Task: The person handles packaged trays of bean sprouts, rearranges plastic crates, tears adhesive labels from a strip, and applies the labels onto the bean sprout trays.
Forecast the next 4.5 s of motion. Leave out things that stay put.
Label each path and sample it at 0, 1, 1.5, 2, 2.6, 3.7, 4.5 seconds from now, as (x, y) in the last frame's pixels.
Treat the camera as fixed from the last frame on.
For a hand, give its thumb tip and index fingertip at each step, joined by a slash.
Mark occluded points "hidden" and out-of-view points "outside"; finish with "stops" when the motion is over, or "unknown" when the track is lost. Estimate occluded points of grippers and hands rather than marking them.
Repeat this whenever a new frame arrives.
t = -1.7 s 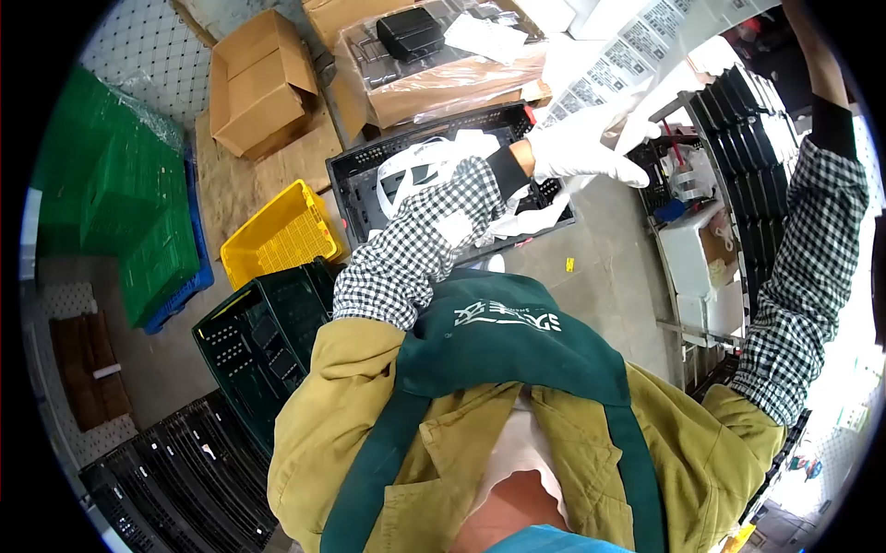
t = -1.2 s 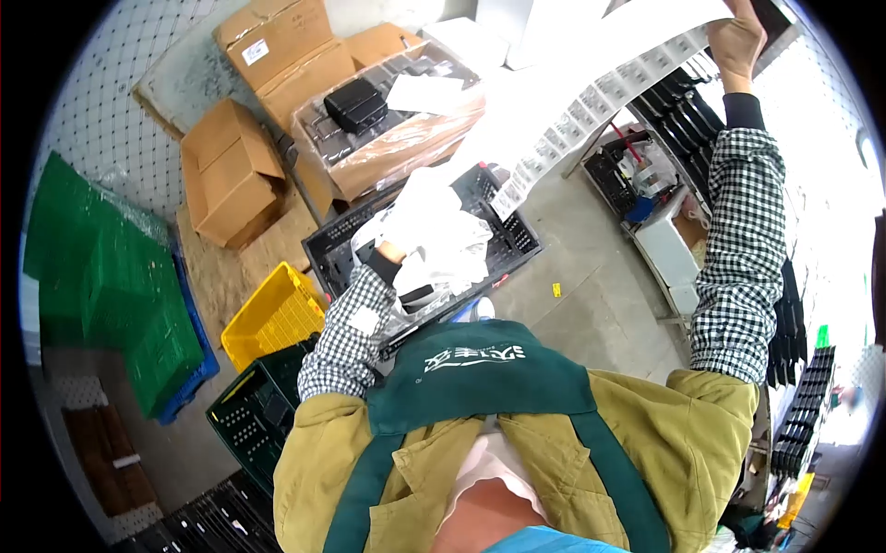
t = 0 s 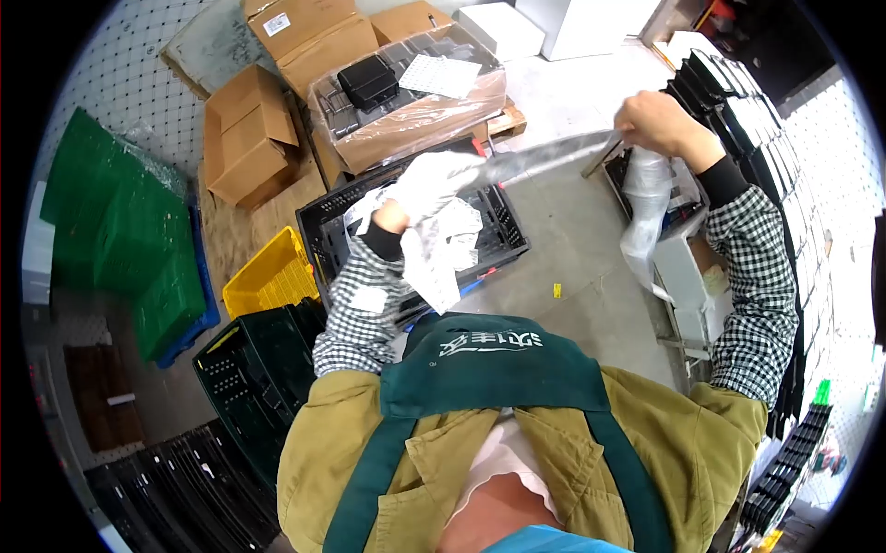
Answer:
long white label strip: (519, 162) (291, 254) (329, 304) (433, 208) (616, 167) (754, 242) (798, 396)
black crate with label strips: (413, 232) (413, 232) (413, 231) (538, 238) (600, 243) (569, 195) (569, 195)
left hand: (473, 178)/(481, 166) (284, 250)/(287, 243) (325, 296)/(327, 300) (435, 215)/(432, 215) (611, 146)/(609, 147) (748, 241)/(743, 246) (800, 393)/(795, 397)
right hand: (632, 132)/(628, 126) (526, 126)/(524, 121) (510, 225)/(516, 216) (641, 296)/(646, 290) (641, 292)/(646, 297) (770, 249)/(764, 247) (790, 420)/(789, 420)

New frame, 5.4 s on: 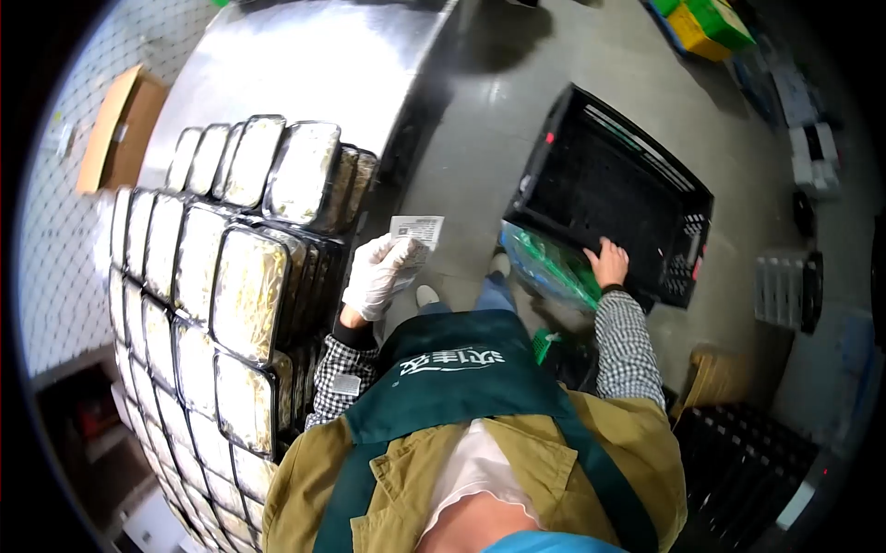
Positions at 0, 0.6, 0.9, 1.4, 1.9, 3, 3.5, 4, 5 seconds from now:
long white label strip: (414, 235) (418, 207) (392, 205) (370, 213) (339, 183) (336, 238) (364, 196) (366, 195) (343, 192)
empty black plastic crate: (612, 194) (609, 195) (583, 110) stops
black tray of bean sprouts: (302, 173) (302, 173) (302, 173) (302, 183) (283, 153) (175, 366) stops
black tray of bean sprouts: (253, 162) (253, 162) (253, 162) (249, 165) (233, 146) (139, 334) stops
black tray of bean sprouts: hidden hidden hidden hidden (259, 208) (259, 208) (322, 110) (358, 124) (358, 124)
black tray of bean sprouts: hidden hidden hidden hidden (219, 197) (219, 197) (281, 98) (316, 115) (316, 115)
black tray of bean sprouts: (228, 160) (228, 160) (228, 160) (228, 160) (228, 160) (228, 160) (228, 160) (228, 160) (272, 105)
black tray of bean sprouts: (208, 159) (208, 159) (208, 159) (208, 159) (208, 159) (208, 159) (208, 159) (208, 159) (248, 107)
left hand: (411, 245)/(419, 247) (413, 214)/(418, 207) (386, 214)/(392, 208) (367, 225)/(367, 218) (339, 195)/(336, 188) (337, 245)/(337, 236) (361, 202)/(366, 206) (360, 201)/(368, 205) (337, 195)/(344, 200)
right hand: (587, 252)/(604, 238) (584, 232)/(600, 216) (489, 166)/(495, 140) (265, 125)/(279, 113) (247, 103)/(255, 100) (277, 133)/(289, 124) (323, 71)/(332, 72) (292, 76)/(297, 73) (245, 79)/(251, 72)

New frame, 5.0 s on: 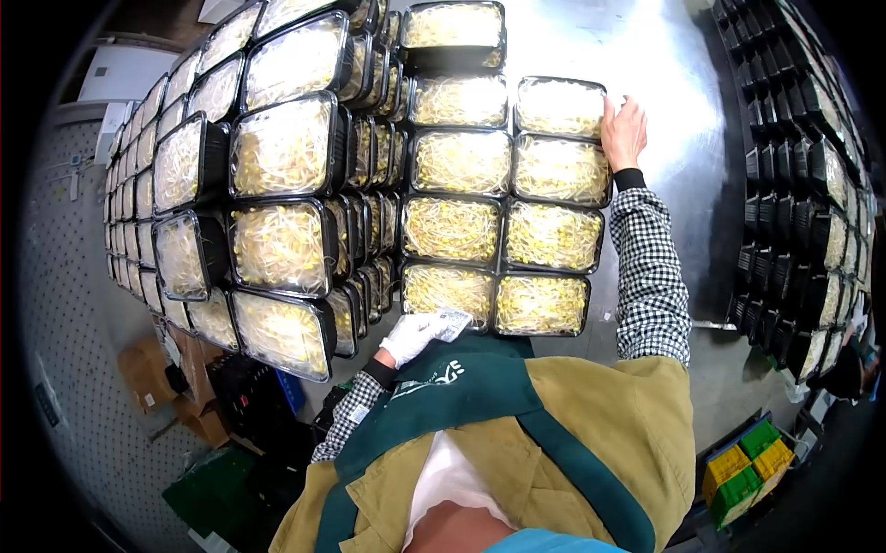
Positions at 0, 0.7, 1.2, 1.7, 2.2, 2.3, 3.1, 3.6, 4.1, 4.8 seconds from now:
long white label strip: (450, 324) (445, 318) (457, 321) (432, 352) (440, 383) (450, 385) (472, 348) (491, 337) (495, 333) (499, 328)
black tray of bean sprouts: (454, 28) (568, 33) (571, 57) stops
small white printed label: hidden hidden hidden (443, 332) (449, 375) (461, 376) (564, 314) (560, 311) stops
small white printed label: hidden hidden hidden hidden hidden hidden hidden (502, 342) (575, 248) (570, 241)
left hand: (442, 325)/(444, 322) (438, 319)/(440, 312) (440, 325)/(449, 318) (424, 355)/(436, 349) (438, 386)/(448, 380) (444, 390)/(451, 383) (460, 355)/(464, 346) (493, 348)/(493, 323) (497, 341)/(507, 330) (521, 315)/(523, 304)
right hand: (602, 97)/(616, 100) (607, 30)/(609, 30) (484, 280)/(482, 273) (451, 345)/(454, 335) (456, 382)/(454, 377) (476, 376)/(472, 374) (560, 332)/(563, 322) (507, 352)/(509, 346) (571, 240)/(587, 238) (578, 226)/(582, 225)

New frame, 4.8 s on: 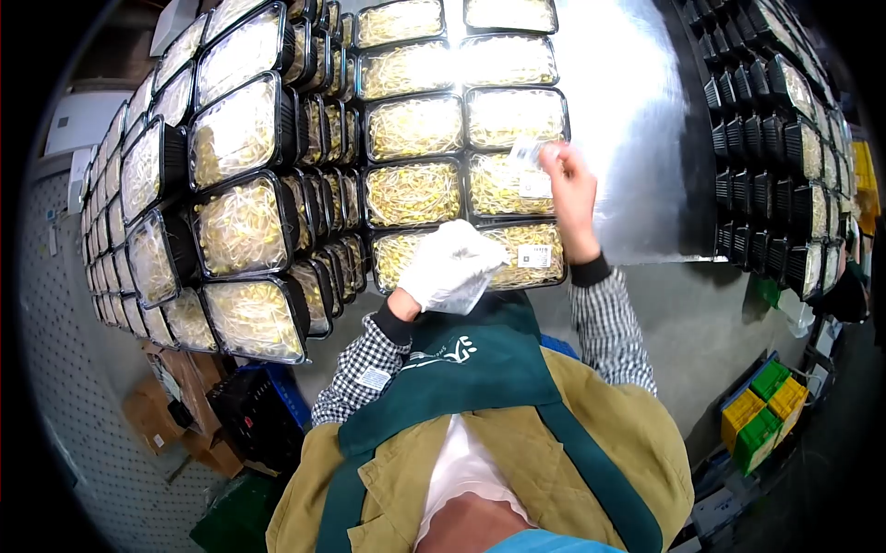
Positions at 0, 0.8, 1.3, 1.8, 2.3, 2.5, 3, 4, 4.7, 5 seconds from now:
long white label strip: (471, 276) (469, 228) (453, 199) (465, 203) (442, 196) (453, 228) (435, 201) (416, 199) (402, 221) (386, 210)
small white printed label: (527, 152) (538, 117) stops
small white printed label: hidden (496, 140) (528, 55) stops
small white printed label: hidden hidden hidden hidden (450, 184) (483, 77) (536, 10) (526, 12) stops
small white printed label: hidden hidden hidden hidden hidden hidden hidden (411, 176) (408, 16) (408, 18)
left hand: (491, 258)/(492, 247) (474, 211)/(469, 204) (456, 206)/(461, 191) (465, 199)/(470, 184) (437, 181)/(435, 177) (451, 200)/(449, 195) (429, 199)/(429, 179) (402, 189)/(404, 190) (401, 207)/(397, 186) (381, 196)/(381, 204)
right hand: (538, 161)/(542, 161) (503, 142)/(504, 145) (531, 50)/(543, 34) (519, 49)/(532, 34) (462, 173)/(456, 172) (503, 73)/(504, 78) (532, 10)/outside (448, 105)/(444, 106) (410, 16)/(421, 1) (397, 176)/(396, 178)

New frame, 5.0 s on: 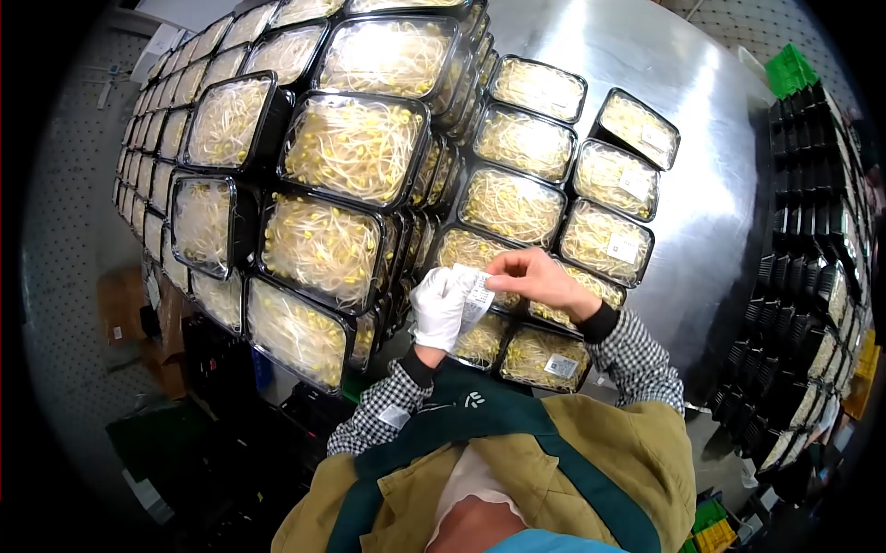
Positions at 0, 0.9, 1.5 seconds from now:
long white label strip: (471, 293) (475, 315) (458, 357)
small white printed label: (475, 279) (542, 156) (542, 156)
small white printed label: hidden (482, 300) (530, 220)
left hand: (471, 277)/(467, 284) (477, 303)/(469, 311) (466, 353)/(472, 343)
right hand: (495, 270)/(490, 266) (499, 305)/(498, 305) (523, 253)/(526, 246)

